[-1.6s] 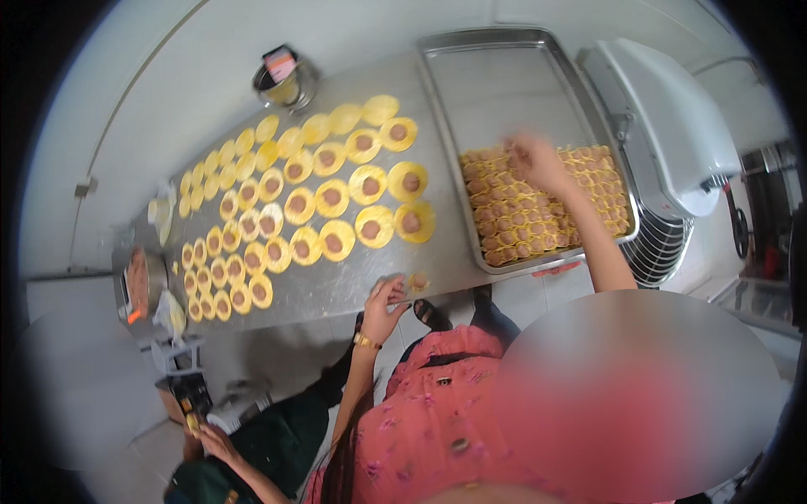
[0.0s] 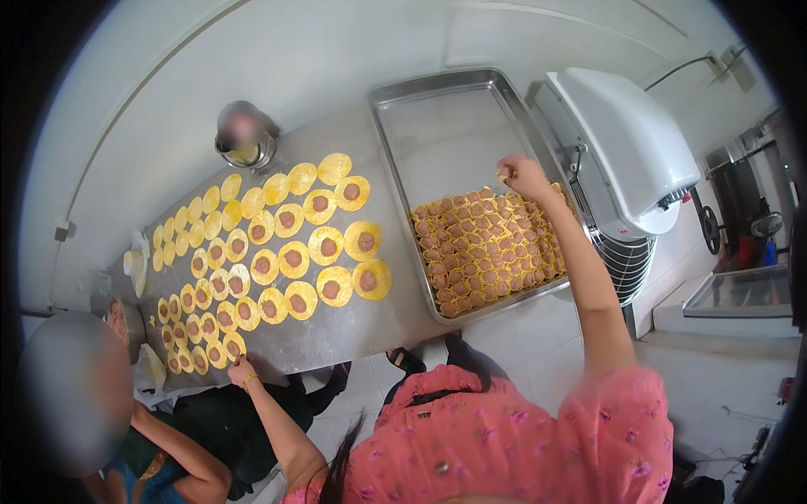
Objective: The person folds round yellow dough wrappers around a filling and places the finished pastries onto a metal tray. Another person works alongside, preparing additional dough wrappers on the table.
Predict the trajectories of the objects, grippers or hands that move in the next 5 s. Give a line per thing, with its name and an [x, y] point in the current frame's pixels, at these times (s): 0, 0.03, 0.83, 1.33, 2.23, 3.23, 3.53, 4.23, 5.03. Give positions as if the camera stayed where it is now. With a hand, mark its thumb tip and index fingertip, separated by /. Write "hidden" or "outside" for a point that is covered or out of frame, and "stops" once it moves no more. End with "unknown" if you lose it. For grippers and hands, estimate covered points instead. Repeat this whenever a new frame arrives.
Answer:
folded yellow dumpling with meat filling: [503, 173] [502, 173] [496, 185] [487, 185] hidden hidden hidden hidden hidden
round yellow wrapper with meat filling: [233, 346] [233, 346] [234, 346] [233, 344] [259, 346] [377, 330] stops
left hand: [241, 355]/[239, 361] [241, 355]/[239, 361] [240, 354]/[244, 361] [233, 352]/[237, 356] [248, 354]/[253, 339] [372, 338]/[371, 323] [374, 331]/[372, 326] stops
right hand: [506, 182]/[496, 170] [508, 178]/[498, 167] [499, 185]/[487, 182] [490, 190]/[482, 184] [453, 217]/[441, 206] [399, 328]/[391, 319] [392, 323]/[389, 315] [402, 323]/[391, 307] [398, 316]/[393, 311]

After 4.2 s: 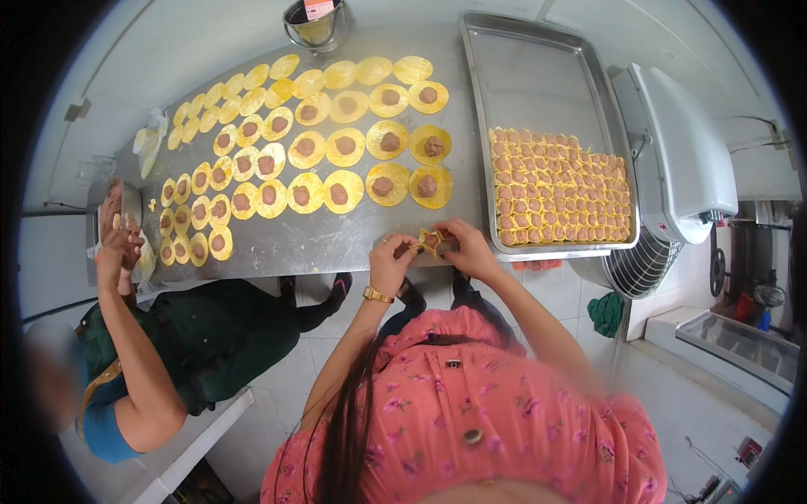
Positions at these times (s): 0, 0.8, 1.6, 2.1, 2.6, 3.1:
left hand: [412, 252]/[413, 243] [413, 252]/[414, 243] [420, 253]/[423, 232] [429, 251]/[427, 234] [436, 247]/[430, 235] [435, 247]/[433, 233]

